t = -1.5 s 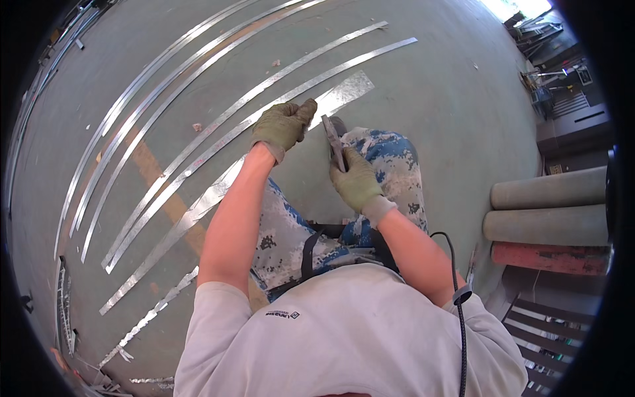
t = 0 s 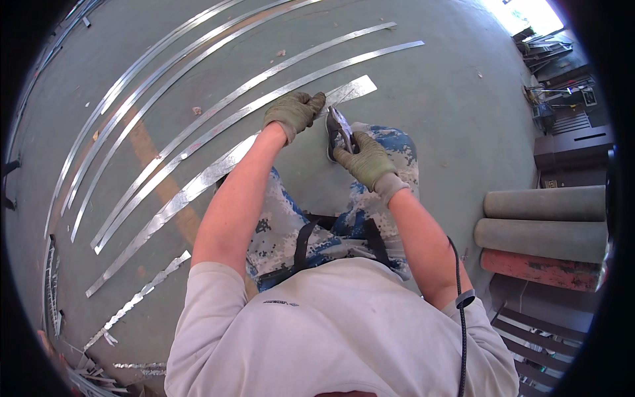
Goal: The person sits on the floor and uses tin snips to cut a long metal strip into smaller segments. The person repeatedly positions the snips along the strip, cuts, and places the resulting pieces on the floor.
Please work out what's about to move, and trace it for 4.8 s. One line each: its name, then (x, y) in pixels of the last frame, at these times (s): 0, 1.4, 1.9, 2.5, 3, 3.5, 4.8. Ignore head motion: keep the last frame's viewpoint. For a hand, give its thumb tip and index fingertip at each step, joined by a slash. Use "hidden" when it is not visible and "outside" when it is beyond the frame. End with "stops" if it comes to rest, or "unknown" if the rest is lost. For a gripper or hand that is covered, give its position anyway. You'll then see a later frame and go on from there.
wide crinkled metal strip: (226, 164) (248, 150) (222, 174) (227, 173) stops
plier-like metal snips: (342, 132) (344, 139) (346, 141) (356, 149) (351, 150) (347, 146) (337, 153)
left hand: (324, 96)/(311, 116) (352, 124)/(356, 129) (302, 139)/(280, 119) (315, 139)/(293, 126) (314, 139)/(292, 124) (307, 127)/(291, 125) (311, 128)/(291, 124)
right hand: (338, 152)/(349, 142) (358, 159)/(337, 165) (359, 165)/(340, 179) (358, 173)/(352, 187) (350, 171)/(344, 182) (348, 166)/(335, 175) (330, 177)/(332, 180)

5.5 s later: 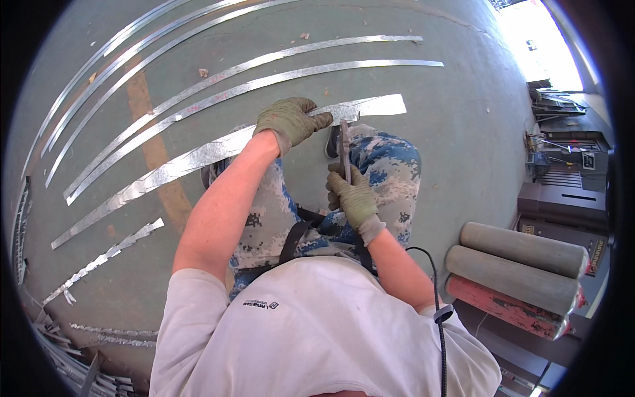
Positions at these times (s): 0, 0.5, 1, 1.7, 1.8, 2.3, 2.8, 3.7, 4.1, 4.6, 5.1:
wide crinkled metal strip: (232, 145) (232, 145) (230, 144) (232, 143) (234, 142) (226, 144) (220, 145) (227, 148) (223, 151) (215, 159) (217, 152)
plier-like metal snips: (345, 152) (347, 153) (344, 152) (347, 151) (349, 150) (348, 146) (338, 141) (341, 159) (339, 151) (343, 154) (343, 155)
left hand: (330, 119)/(307, 108) (330, 119)/(307, 108) (328, 118)/(308, 108) (330, 118)/(307, 108) (331, 117)/(310, 108) (335, 118)/(319, 106) (352, 136)/(346, 137) (349, 136)/(353, 142) (335, 135)/(315, 112) (306, 141)/(303, 106) (300, 138)/(297, 101)
right hand: (329, 175)/(331, 168) (331, 174)/(333, 165) (332, 175)/(335, 162) (336, 170)/(338, 173) (343, 169)/(345, 168) (347, 167)/(356, 158) (334, 164)/(345, 152) (344, 182)/(327, 187) (338, 181)/(322, 193) (337, 185)/(326, 198) (335, 179)/(330, 179)

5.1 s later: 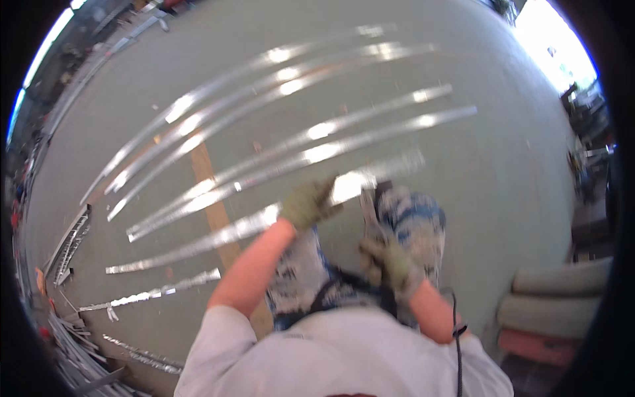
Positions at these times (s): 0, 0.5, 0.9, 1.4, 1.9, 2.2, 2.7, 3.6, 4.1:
wide crinkled metal strip: (268, 216) (270, 214) (276, 201) (305, 191) (307, 200) (307, 199) (304, 199) (301, 203) (290, 208)
plier-like metal snips: (371, 218) (366, 219) (393, 201) (419, 194) (415, 206) (390, 224) (385, 220) (382, 220) (382, 214)
left hand: (337, 206)/(332, 174) (302, 214)/(294, 193) (319, 205)/(304, 177) (344, 199)/(335, 179) (356, 199)/(336, 182) (352, 199)/(337, 180) (355, 199)/(338, 178) (357, 199)/(342, 178) (358, 196)/(347, 174)
right hand: (364, 239)/(361, 240) (362, 245)/(353, 252) (393, 231)/(377, 240) (417, 218)/(400, 218) (412, 228)/(400, 222) (386, 244)/(381, 241) (382, 242)/(385, 229) (372, 245)/(374, 241) (380, 236)/(386, 227)

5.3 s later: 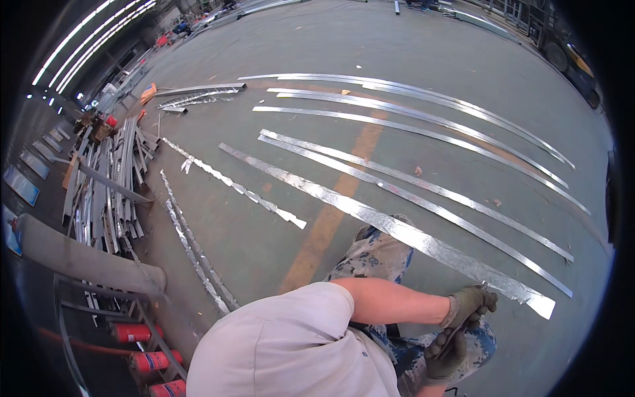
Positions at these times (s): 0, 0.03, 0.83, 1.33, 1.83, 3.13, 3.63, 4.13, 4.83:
wide crinkled metal strip: (389, 224) (389, 226) (388, 229) (429, 246) (433, 252) (425, 245) (424, 245) (424, 244) (431, 247)
plier-like metal snips: (458, 326) (458, 326) (464, 316) (468, 306) (462, 312) (451, 308) (453, 309) (452, 308) (448, 307)
left hand: (495, 294)/(490, 305) (496, 294)/(491, 306) (498, 294)/(492, 309) (454, 245)/(465, 248) (458, 256)/(467, 258) (449, 244)/(459, 249) (450, 245)/(460, 249) (450, 245)/(460, 249) (469, 286)/(471, 290)
right hand: (459, 331)/(450, 325) (461, 331)/(449, 324) (465, 329)/(447, 322) (448, 331)/(432, 333) (441, 325)/(429, 329) (434, 320)/(429, 318) (435, 321)/(441, 317) (436, 318)/(445, 316) (425, 311)/(428, 314)

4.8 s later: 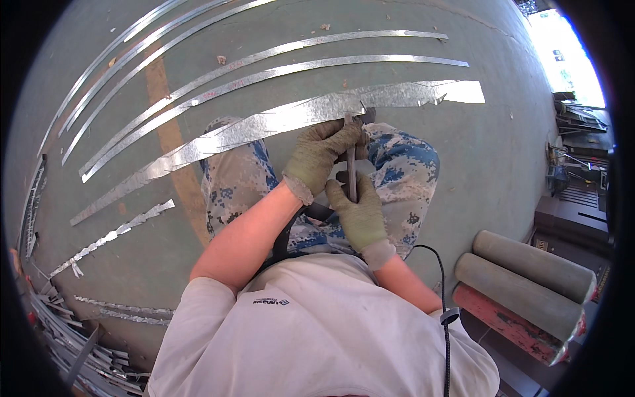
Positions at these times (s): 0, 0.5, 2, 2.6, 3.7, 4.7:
wide crinkled metal strip: (278, 119) (281, 119) (269, 125) (267, 121) (295, 107) (283, 112)
plier-like metal snips: (351, 161) (350, 171) (347, 157) (343, 154) (379, 153) (373, 144)
left hand: (355, 126)/(362, 127) (348, 125)/(360, 128) (317, 106)/(324, 105) (252, 115)/(268, 104) (324, 89)/(341, 81) (333, 93)/(346, 85)
right hand: (331, 183)/(338, 179) (358, 185)/(327, 182) (327, 186)/(338, 187) (329, 186)/(331, 188) (379, 173)/(364, 169) (364, 167)/(369, 154)

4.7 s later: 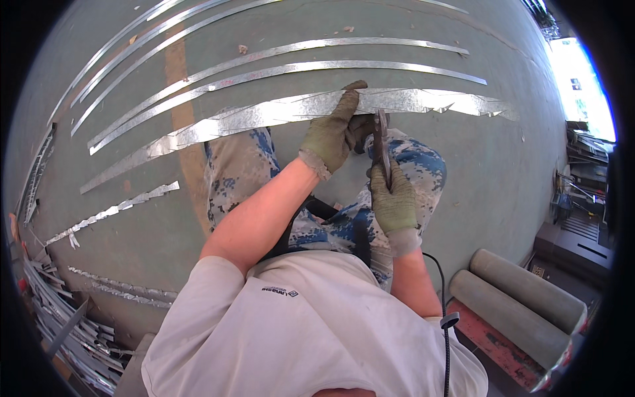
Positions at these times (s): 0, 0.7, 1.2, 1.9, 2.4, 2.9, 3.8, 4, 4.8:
wide crinkled metal strip: (298, 107) (267, 112) (257, 113) (256, 110) (252, 112) (297, 107) (302, 114) stops
plier-like metal snips: (383, 149) (384, 146) (391, 155) (393, 152) (394, 165) (384, 145) (377, 153) stops
left hand: (349, 93)/(363, 87) (367, 98)/(373, 106) (401, 115)/(405, 127) (390, 94)/(401, 116) (391, 86)/(407, 111) (347, 85)/(366, 94) (354, 99)/(364, 111) (354, 119)/(352, 102) (343, 101)/(350, 92)
right hand: (373, 170)/(378, 158) (369, 167)/(368, 164) (366, 164)/(370, 163) (370, 158)/(377, 148) (409, 168)/(391, 176) (391, 185)/(372, 184) (361, 184)/(358, 192) (360, 183)/(357, 191) (358, 181)/(361, 185)

